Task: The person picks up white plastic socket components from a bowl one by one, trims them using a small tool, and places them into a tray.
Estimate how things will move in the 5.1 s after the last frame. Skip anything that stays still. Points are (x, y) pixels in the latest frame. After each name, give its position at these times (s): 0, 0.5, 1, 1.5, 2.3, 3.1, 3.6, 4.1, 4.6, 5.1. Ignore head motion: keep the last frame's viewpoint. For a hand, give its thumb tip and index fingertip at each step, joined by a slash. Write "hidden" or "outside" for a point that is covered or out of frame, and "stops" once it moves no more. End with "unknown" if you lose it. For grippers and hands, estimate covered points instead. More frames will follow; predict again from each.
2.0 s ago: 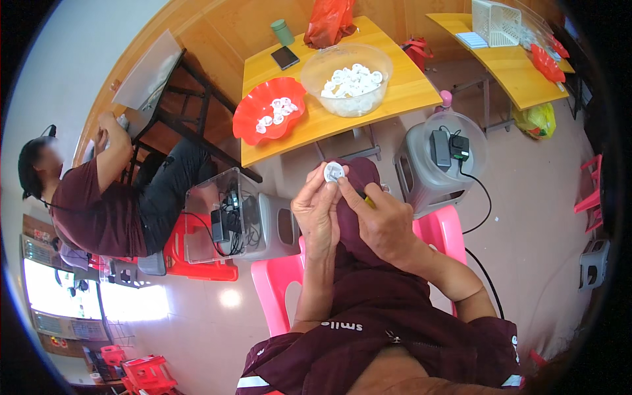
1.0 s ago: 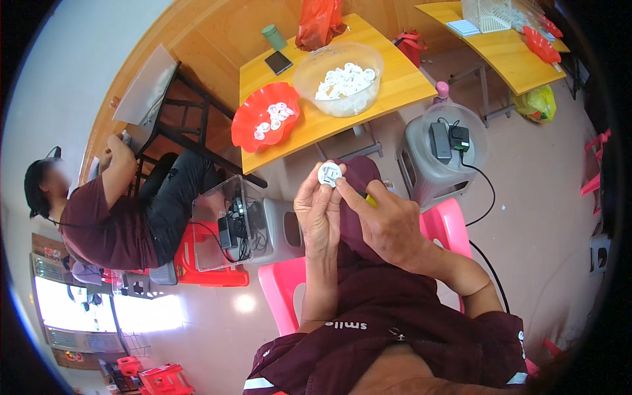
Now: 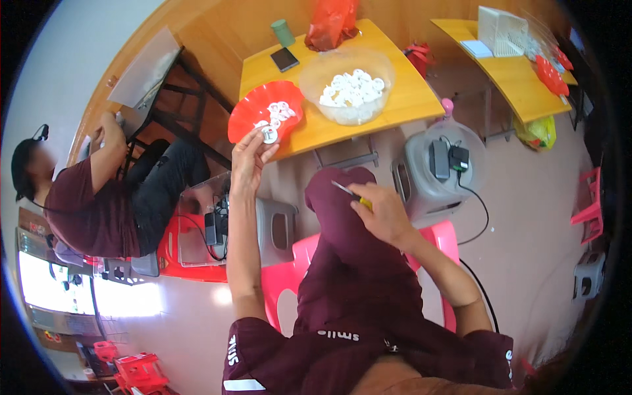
small yellow-handled trimming tool: (357, 198) (356, 225) (357, 232) (356, 230) (399, 178) (422, 183) (432, 192) (411, 193) (404, 195) (401, 199)
white plastic socket component: hidden hidden hidden (341, 84) (357, 147) (402, 178) (383, 166) (377, 172) (360, 174) (356, 177)
left hand: (260, 133)/(267, 128) (269, 99)/(263, 91) (346, 100)/(343, 94) (341, 87)/(343, 85) (346, 140)/(359, 132) (384, 173)/(398, 153) (363, 165)/(382, 147) (360, 175)/(371, 147) (369, 188)/(344, 152) (365, 189)/(332, 167)
right hand: (356, 204)/(353, 186) (352, 228)/(347, 215) (351, 235)/(346, 220) (350, 234)/(345, 220) (385, 180)/(389, 168) (398, 194)/(410, 158) (418, 188)/(417, 157) (409, 195)/(398, 174) (398, 198)/(385, 176) (396, 201)/(383, 179)

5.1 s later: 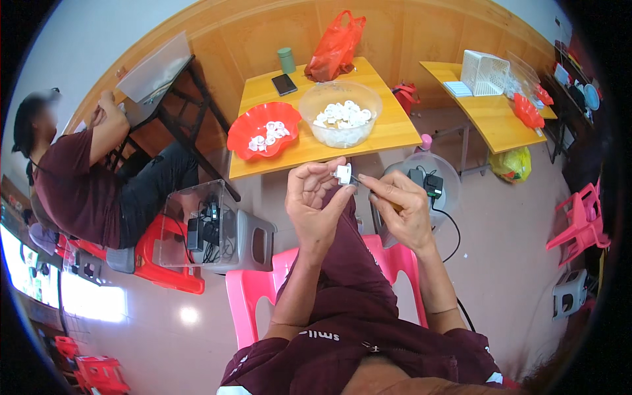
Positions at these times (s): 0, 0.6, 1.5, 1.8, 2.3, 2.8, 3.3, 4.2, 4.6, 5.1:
small yellow-handled trimming tool: (379, 196) (370, 197) (368, 194) (367, 195) (364, 199) stops
left hand: (350, 186)/(325, 164) (333, 186)/(325, 167) (332, 184)/(335, 165) (332, 185)/(334, 166) (330, 184)/(335, 166) (328, 180)/(338, 166) (330, 181)/(340, 168) (328, 182)/(332, 167) unknown
right hand: (375, 199)/(365, 177) (371, 201)/(361, 180) (366, 200)/(359, 180) (366, 199)/(357, 181) (361, 202)/(351, 186) (367, 200)/(355, 182) (363, 200)/(351, 181) (361, 204)/(349, 183) (358, 202)/(347, 182) (362, 208)/(346, 184)

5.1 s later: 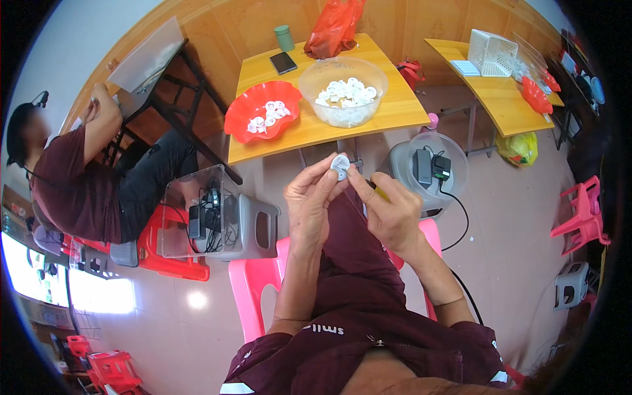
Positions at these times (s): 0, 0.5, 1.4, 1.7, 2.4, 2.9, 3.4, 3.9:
right hand: (370, 194)/(353, 170) (364, 189)/(355, 169) (361, 190)/(351, 174) (361, 192)/(352, 173) (357, 194)/(348, 176) (369, 197)/(356, 177) (374, 193)/(363, 169) (372, 198)/(361, 173)

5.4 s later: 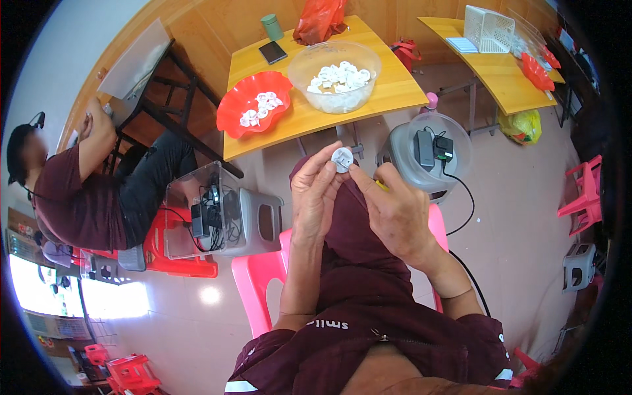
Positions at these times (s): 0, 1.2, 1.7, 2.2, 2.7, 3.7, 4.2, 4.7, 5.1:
small yellow-handled trimming tool: (370, 180) (361, 176) (358, 179) (359, 177) (360, 179) (358, 183) (370, 179) (365, 179) (362, 180)
white plastic socket component: (342, 160) (334, 158) (328, 161) (331, 161) stops
left hand: (331, 163)/(334, 143) (323, 161)/(330, 140) (330, 164)/(321, 145) (335, 165)/(326, 143) stops
right hand: (374, 192)/(357, 169) (362, 189)/(346, 160) (353, 190)/(342, 163) (358, 188)/(346, 163) (361, 190)/(346, 166) (355, 194)/(345, 170) (370, 191)/(361, 168) (363, 189)/(353, 167) (360, 191)/(350, 167)

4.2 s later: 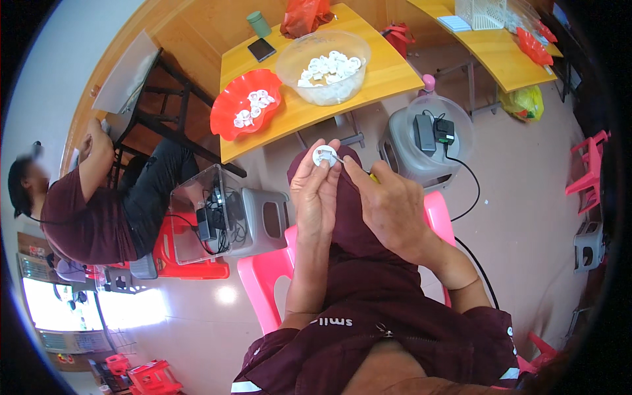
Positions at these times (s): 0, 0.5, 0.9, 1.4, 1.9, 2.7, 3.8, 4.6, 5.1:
small yellow-handled trimming tool: (363, 173) (358, 173) (355, 174) (355, 174) (354, 174) (350, 176) (368, 164) (465, 320) (472, 331)
white plastic socket component: (325, 157) (326, 158) (324, 160) (321, 159) (322, 160) (319, 160) (292, 154) hidden hidden
left hand: (324, 160)/(320, 139) (326, 161)/(322, 140) (327, 162)/(319, 142) (325, 162)/(316, 141) (324, 162)/(316, 143) (322, 163)/(314, 143) (284, 155)/(283, 141) (306, 154)/(302, 144) (359, 183)/(358, 174)
right hand: (365, 185)/(353, 161) (357, 183)/(345, 161) (354, 186)/(342, 162) (352, 182)/(337, 159) (352, 184)/(339, 161) (348, 183)/(335, 162) (360, 175)/(356, 141) unknown

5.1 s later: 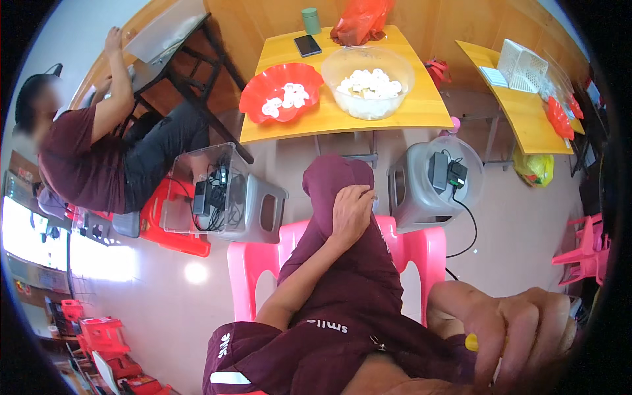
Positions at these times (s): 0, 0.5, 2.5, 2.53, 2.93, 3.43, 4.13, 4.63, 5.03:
small yellow-handled trimming tool: (479, 348) (491, 325) (421, 171) (419, 170) (422, 173) (412, 177) (392, 183) (388, 185) (387, 185)
white plastic socket component: hidden hidden (381, 162) (380, 163) (390, 176) (384, 180) (362, 164) (359, 166) hidden
left hand: (372, 200)/(374, 191) (351, 153)/(354, 143) (368, 157)/(376, 148) (368, 160)/(376, 150) (370, 169)/(383, 166) (371, 176)/(387, 163) (350, 166)/(359, 144) (344, 168)/(355, 147) unknown

